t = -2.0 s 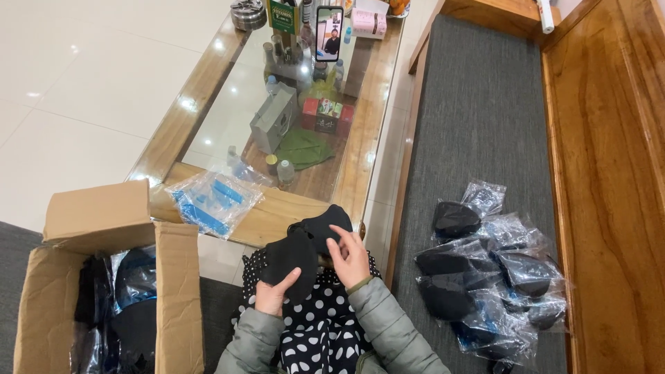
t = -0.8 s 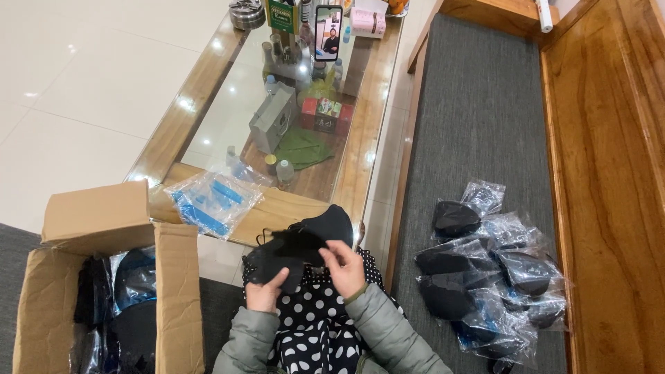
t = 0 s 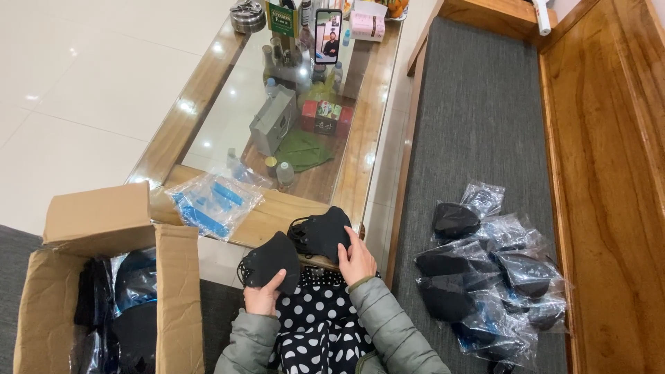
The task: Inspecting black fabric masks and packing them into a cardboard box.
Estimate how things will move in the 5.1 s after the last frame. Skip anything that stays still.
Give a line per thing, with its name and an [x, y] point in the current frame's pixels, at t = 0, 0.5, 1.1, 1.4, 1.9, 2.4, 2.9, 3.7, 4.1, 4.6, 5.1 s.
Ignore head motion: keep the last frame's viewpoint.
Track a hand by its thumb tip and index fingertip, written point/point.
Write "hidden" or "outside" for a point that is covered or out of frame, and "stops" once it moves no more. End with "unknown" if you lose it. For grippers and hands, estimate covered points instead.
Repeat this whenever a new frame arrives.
black fabric mask: [272, 262] [280, 261] [298, 265] [303, 267] [297, 262] [295, 259] [328, 231] [327, 232] [327, 230] [329, 227] hidden
black fabric mask: [270, 266] [278, 265] [295, 270] [299, 274] [293, 274] [293, 274] [262, 258] [280, 260] [284, 260] [287, 262] [326, 231]
left hand: [283, 272]/[272, 261] [289, 272]/[281, 260] [303, 276]/[297, 262] [308, 280]/[307, 267] [303, 277]/[301, 271] [297, 274]/[292, 266] [270, 268]/[250, 271] [287, 270]/[264, 269] [289, 272]/[265, 271] [294, 272]/[278, 277] [284, 272]/[276, 256]
right hand: [341, 245]/[346, 227] [341, 245]/[345, 228] [327, 244]/[328, 229] [318, 255]/[317, 239] [310, 262]/[311, 256] [318, 258]/[311, 255] [342, 243]/[347, 232] [341, 247]/[341, 229] [340, 245]/[344, 226] [306, 264]/[306, 260] [344, 235]/[346, 225]

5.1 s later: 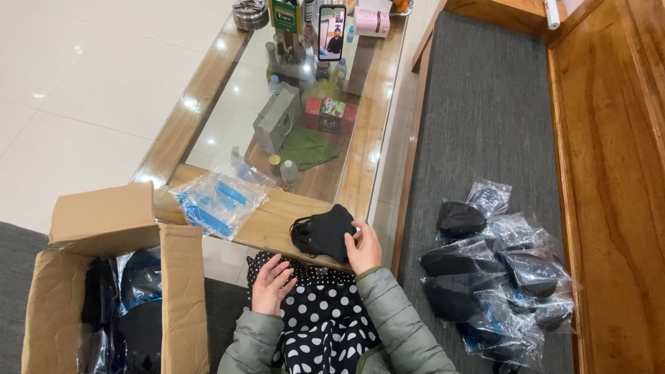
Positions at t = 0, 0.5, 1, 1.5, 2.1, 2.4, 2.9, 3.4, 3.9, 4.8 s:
stack of black masks: [322, 234] [324, 235] [325, 234] [330, 240] [331, 239] [331, 239] [329, 238] [330, 241] [321, 245] [313, 247]
left hand: [288, 272]/[279, 256] [299, 258]/[293, 241] [316, 242]/[319, 208] [317, 248]/[329, 220] [308, 252]/[326, 226] [310, 252]/[326, 222] [310, 252]/[327, 218] [315, 254]/[326, 221] [306, 234]/[286, 222] [310, 234]/[304, 222]
right hand: [348, 235]/[351, 225] [332, 241]/[354, 223] [324, 246]/[343, 220] [325, 248]/[332, 227] [331, 249]/[332, 229] [330, 248]/[331, 225] [329, 247]/[335, 224] [326, 247]/[331, 227] [323, 245]/[329, 232] [311, 247]/[319, 230]

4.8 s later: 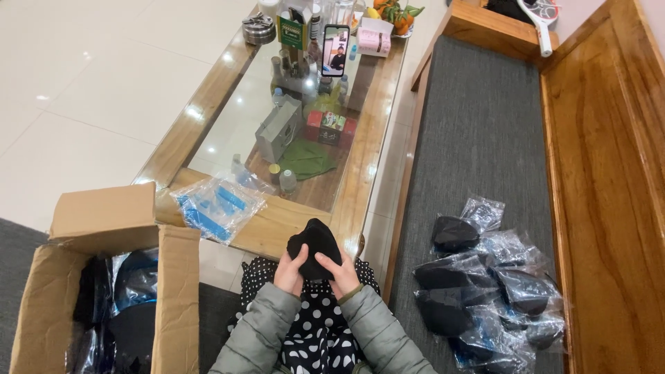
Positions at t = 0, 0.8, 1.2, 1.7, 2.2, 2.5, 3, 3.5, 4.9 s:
stack of black masks: [315, 248] [324, 240] [324, 241] [326, 241] [344, 233] [343, 236] [329, 241] [339, 240] [321, 263]
clear plastic bag with blue print: [220, 206] [232, 205] [219, 205] [242, 198] [277, 226] [275, 228] [275, 227] [275, 227] [305, 242]
left hand: [309, 241]/[303, 229] [253, 232]/[250, 225] [223, 214]/[219, 210] [244, 231]/[252, 218] [292, 237]/[288, 227] [313, 238]/[307, 233] [312, 233]/[320, 228] [302, 237]/[291, 233] [308, 253]/[298, 240]
right hand: [310, 253]/[318, 237] [324, 239]/[329, 239] [324, 240]/[328, 238] [326, 241]/[330, 237] [342, 232]/[351, 230] [340, 236]/[348, 231] [321, 247]/[332, 230] [333, 242]/[342, 235] [312, 256]/[319, 253]

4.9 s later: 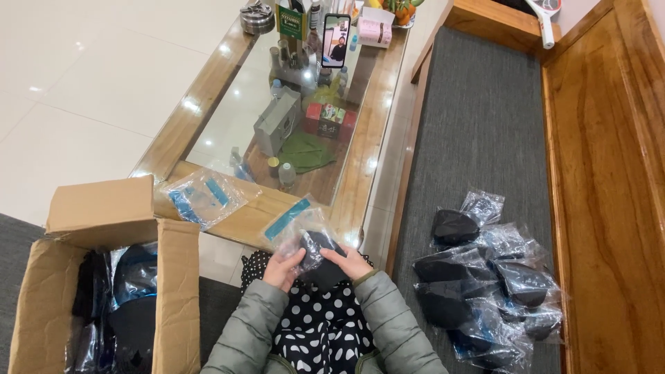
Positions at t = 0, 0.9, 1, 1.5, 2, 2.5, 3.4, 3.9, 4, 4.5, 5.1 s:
stack of black masks: [322, 259] [315, 267] [307, 259] [316, 247] [339, 232] [429, 230] [528, 312] stops
clear plastic bag with blue print: [306, 237] [315, 264] [307, 257] [319, 239] [339, 229] [430, 228] [534, 310] stops
stack of black masks: [134, 329] [134, 329] [134, 329] [134, 329] [134, 329] hidden hidden hidden hidden hidden [145, 341]
left hand: [308, 248]/[298, 235] [314, 272]/[311, 252] [307, 264]/[303, 248] [306, 257]/[296, 235] [297, 275]/[300, 262] [289, 272]/[296, 261] [291, 269]/[296, 265] [294, 271]/[300, 265] [293, 279]/[299, 272] [141, 296]/[143, 283] [147, 306]/[128, 285]
right hand: [313, 251]/[320, 248] [310, 269]/[312, 249] [320, 251]/[323, 233] [315, 258]/[331, 230] [337, 246]/[346, 228] [428, 239]/[446, 239] [540, 317]/[568, 341] [461, 255]/[483, 248] [406, 241]/[418, 226] [327, 242]/[337, 224] [329, 243]/[339, 225]

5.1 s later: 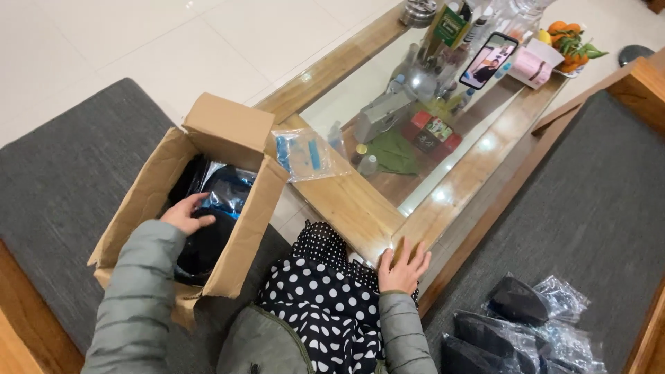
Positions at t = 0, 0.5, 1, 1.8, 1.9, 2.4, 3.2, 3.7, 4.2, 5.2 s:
stack of black masks: [204, 247] [206, 248] [204, 250] [207, 242] [205, 223] [279, 199] [379, 248] [380, 250] [382, 248] [381, 243]
left hand: [215, 219]/[208, 195] [216, 249]/[214, 207] [214, 252]/[207, 214] [210, 246]/[212, 209] [208, 229]/[202, 196] [285, 209]/[268, 194] [364, 253]/[385, 231] [367, 258]/[386, 231] [365, 253]/[386, 237] [373, 252]/[374, 221]
right hand: [388, 251]/[405, 239] [388, 251]/[405, 238] [389, 252]/[404, 239] [388, 252]/[404, 238] [388, 252]/[404, 239] [384, 251]/[406, 235] [379, 257]/[389, 239] stops

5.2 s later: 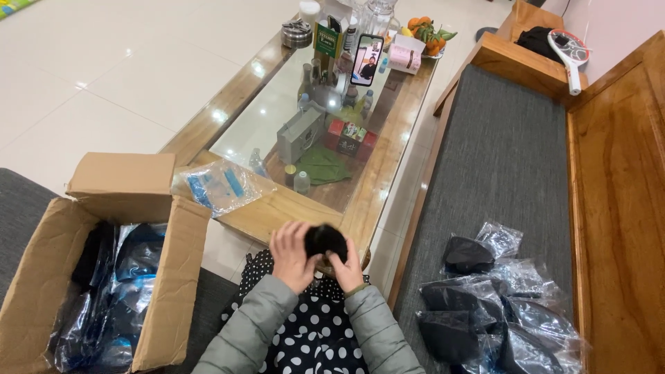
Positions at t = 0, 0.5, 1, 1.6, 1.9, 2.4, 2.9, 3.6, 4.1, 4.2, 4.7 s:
stack of black masks: [324, 242] [300, 245] [294, 244] [294, 248] [294, 250] [285, 252] [279, 256] stops
black fabric mask: hidden hidden hidden hidden [304, 243] [293, 245] [332, 224] [341, 228] stops
left hand: [320, 254]/[309, 223] [312, 251]/[306, 241] [304, 247]/[297, 249] [306, 261]/[294, 252] [304, 261]/[293, 252] [301, 261]/[286, 252] [292, 270]/[283, 258] [291, 268]/[284, 255] [292, 265]/[281, 252] [292, 264]/[281, 252] [299, 267]/[284, 254]
right hand: [328, 251]/[333, 237] [310, 252]/[317, 238] [315, 257]/[321, 236] [312, 258]/[322, 234] [309, 260]/[315, 242] [308, 262]/[315, 255] [346, 239]/[349, 240] [344, 246]/[348, 235] [344, 245]/[349, 234] [344, 246]/[350, 233] [298, 241]/[298, 226]

